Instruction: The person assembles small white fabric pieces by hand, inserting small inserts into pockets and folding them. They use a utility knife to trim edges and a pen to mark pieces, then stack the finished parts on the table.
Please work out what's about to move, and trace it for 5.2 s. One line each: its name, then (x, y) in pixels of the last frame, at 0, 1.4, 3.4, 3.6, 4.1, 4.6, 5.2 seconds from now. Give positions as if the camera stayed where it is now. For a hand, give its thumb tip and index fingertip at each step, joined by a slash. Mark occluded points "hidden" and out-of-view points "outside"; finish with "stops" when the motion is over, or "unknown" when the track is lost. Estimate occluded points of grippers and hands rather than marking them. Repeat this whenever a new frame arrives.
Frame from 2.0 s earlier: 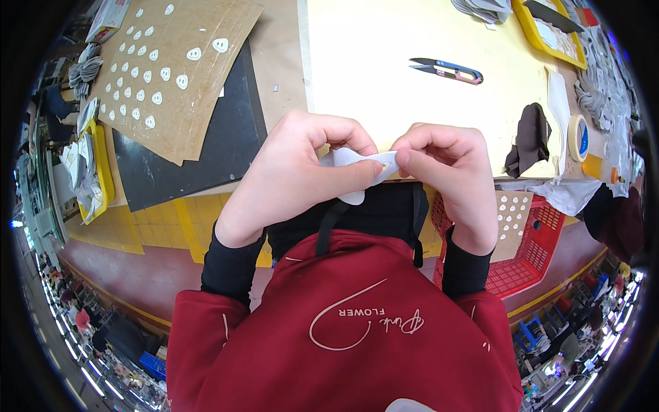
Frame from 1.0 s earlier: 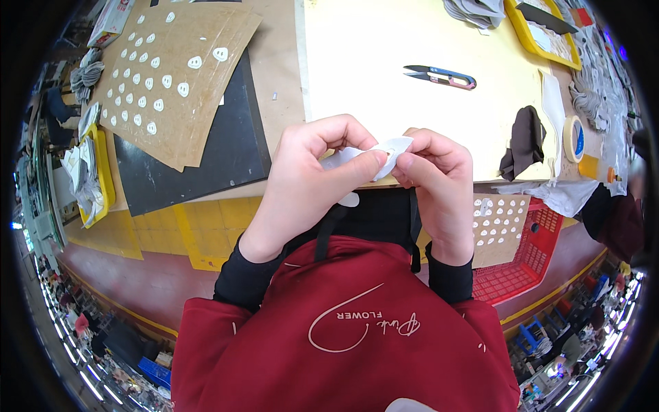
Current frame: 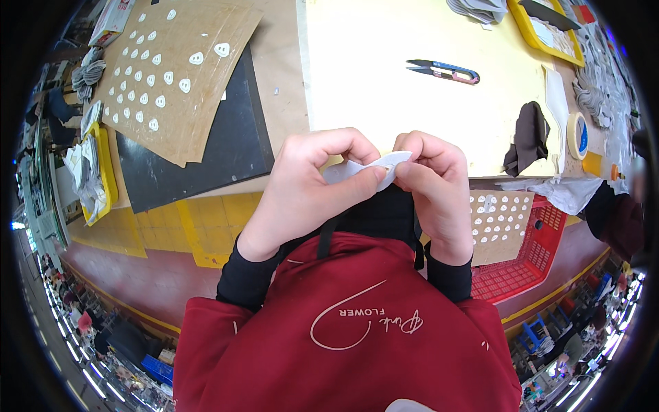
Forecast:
blue and pink thread snips: (445, 71) (445, 71) (434, 93) (433, 102) (374, 120) (370, 121) (375, 123)
light grey fabric strip: (367, 167) (367, 163) (348, 144) (351, 145) (356, 136) stops
left hand: (379, 172)/(373, 169) (381, 167)/(375, 169) (343, 136)/(341, 122) (342, 137)/(343, 124) (348, 134)/(345, 128) (349, 133)/(348, 130) (344, 134)/(346, 126)
right hand: (390, 166)/(402, 172) (385, 160)/(388, 159) (446, 102)/(446, 89) (436, 105)/(441, 104) (383, 136)/(398, 140) stops

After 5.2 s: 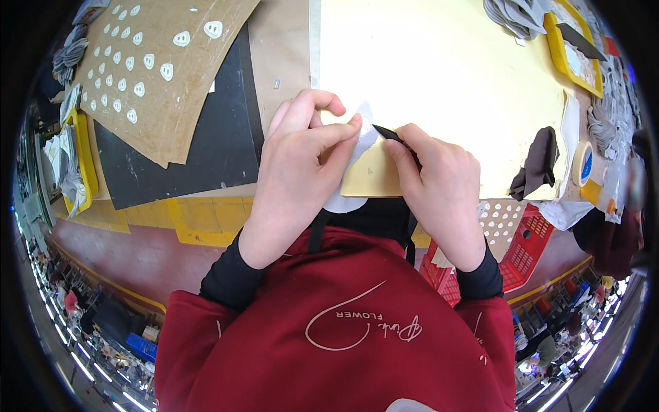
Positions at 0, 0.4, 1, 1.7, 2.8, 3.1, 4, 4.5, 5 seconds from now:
blue and pink thread snips: (393, 137) (409, 144) (464, 129) stops
light grey fabric strip: (361, 142) (359, 136) (341, 152) (470, 141) outside outside outside outside outside
bunch of grey fabric strips: (515, 16) (515, 16) (515, 16) (515, 16) (515, 16) (515, 16) outside (537, 9) (567, 27)
left hand: (351, 138)/(354, 127) (349, 135)/(350, 102) (355, 127)/(354, 106) (467, 139)/(462, 102) outside outside outside outside outside
right hand: (395, 144)/(408, 153) (397, 141)/(402, 135) (324, 214)/(339, 196) (492, 130)/(461, 117) outside outside (506, 29)/(510, 17) outside/(550, 2) (577, 41)/(568, 32)

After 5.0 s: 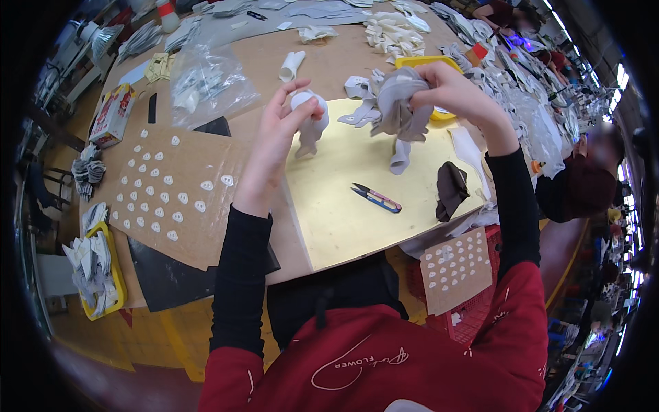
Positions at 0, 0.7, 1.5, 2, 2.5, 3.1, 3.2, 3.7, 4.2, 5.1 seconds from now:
bunch of grey fabric strips: (399, 103) (337, 129) (346, 153) (340, 143) (321, 128) (343, 135) (347, 145) (319, 130) (311, 128) (302, 125)
light grey fabric strip: (399, 157) (399, 157) (399, 157) (399, 157) (399, 152) (365, 153) (358, 136) hidden hidden hidden
left hand: (316, 101)/(310, 84) (348, 134)/(335, 80) (360, 161)/(354, 114) (334, 108)/(336, 100) (335, 114)/(312, 83) (349, 124)/(334, 88) (361, 142)/(347, 96) (315, 102)/(309, 94) (308, 102)/(299, 92) (300, 94)/(284, 84)
right hand: (412, 103)/(410, 99) (357, 125)/(345, 90) (398, 76)/(389, 66) (390, 141)/(381, 133) (390, 165)/(409, 169) (365, 142)/(349, 127) (365, 131)/(353, 113) (395, 112)/(409, 93) (429, 102)/(421, 88) (388, 102)/(387, 89)

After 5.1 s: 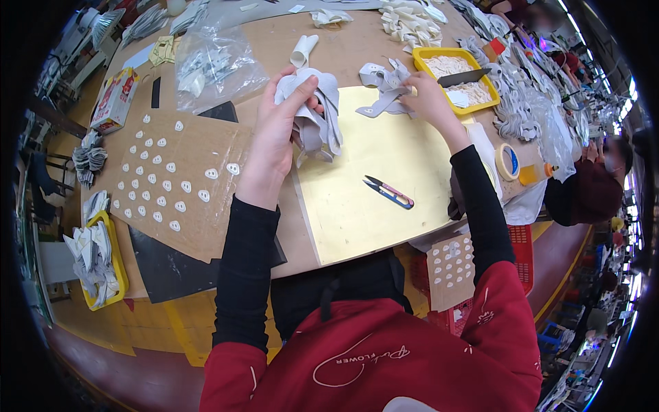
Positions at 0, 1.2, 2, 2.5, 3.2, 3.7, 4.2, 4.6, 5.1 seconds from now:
bunch of grey fabric strips: (315, 113) (330, 122) (328, 119) (352, 119) (327, 115) (333, 115) (348, 123) (347, 126) (336, 123)
light grey fabric strip: hidden hidden hidden hidden (398, 100) (399, 107) (390, 83) (375, 107) (351, 110)
left hand: (315, 80)/(297, 69) (333, 95)/(321, 77) (332, 95)/(319, 75) (361, 104)/(331, 73) (328, 90)/(314, 70) (315, 70)/(323, 67) (346, 103)/(339, 70) (344, 112)/(340, 73) (343, 108)/(337, 76)
right hand: (404, 93)/(404, 79) (410, 78)/(408, 68) (442, 73)/(437, 61) (385, 87)/(381, 77) (410, 103)/(415, 98) (429, 69)/(419, 53) (411, 72)/(409, 70) (407, 123)/(398, 137) (354, 128)/(362, 101)

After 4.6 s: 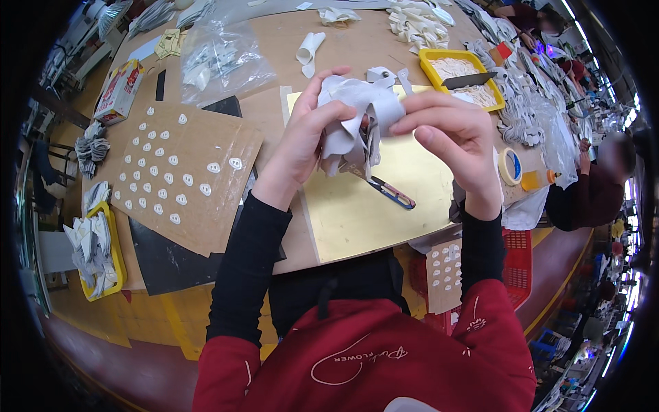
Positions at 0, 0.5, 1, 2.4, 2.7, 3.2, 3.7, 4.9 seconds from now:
bunch of grey fabric strips: (352, 124) (341, 119) (347, 116) (351, 119) (344, 115) (336, 109) (351, 113) (393, 173)
light grey fabric strip: (381, 105) (357, 107) (374, 108) hidden hidden hidden hidden hidden
left hand: (350, 109)/(348, 70) (349, 105)/(344, 72) (352, 109)/(342, 76) (336, 77)/(342, 67) (345, 86)/(334, 65) (335, 76)/(322, 64) (358, 90)/(337, 74) (373, 148)/(376, 129)
right hand: (414, 122)/(404, 135) (360, 125)/(368, 99) (378, 97)/(374, 93) (412, 63)/(398, 63) (414, 73)/(404, 68) (416, 113)/(416, 107) (355, 121)/(368, 88) (375, 177)/(386, 114)

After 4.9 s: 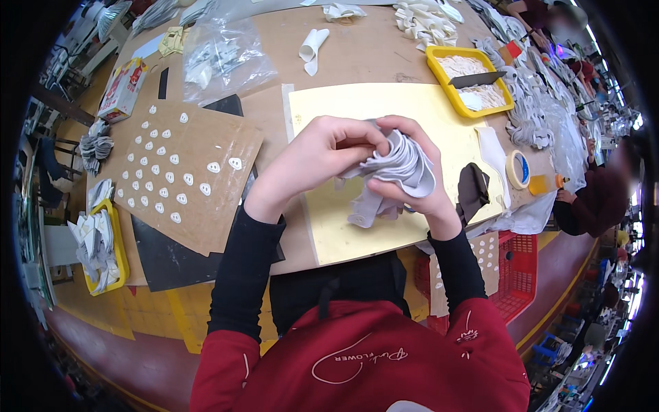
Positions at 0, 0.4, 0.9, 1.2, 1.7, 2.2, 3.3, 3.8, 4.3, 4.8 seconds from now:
bunch of grey fabric strips: (394, 173) (407, 160) (348, 141) (309, 106) (313, 104) (341, 114) (348, 112) (348, 119) (358, 131) (315, 109)
yellow rubber band: hidden hidden hidden hidden (348, 26) (384, 94) (381, 166) hidden hidden hidden
left hand: (374, 146)/(378, 126) (390, 185)/(374, 73) (353, 123)/(370, 117) (296, 92)/(320, 74) (296, 89)/(327, 72) (337, 100)/(360, 91) (350, 133)/(321, 91) (365, 133)/(366, 106) (361, 152)/(339, 107) (376, 148)/(376, 128)
right hand: (376, 177)/(388, 111) (385, 165)/(409, 113) (318, 82)/(346, 41) (335, 18)/(335, 10) (354, 22)/(355, 21) (379, 76)/(370, 59) (414, 242)/(434, 201) (426, 111)/(393, 84) (356, 116)/(361, 94) (397, 150)/(397, 134)

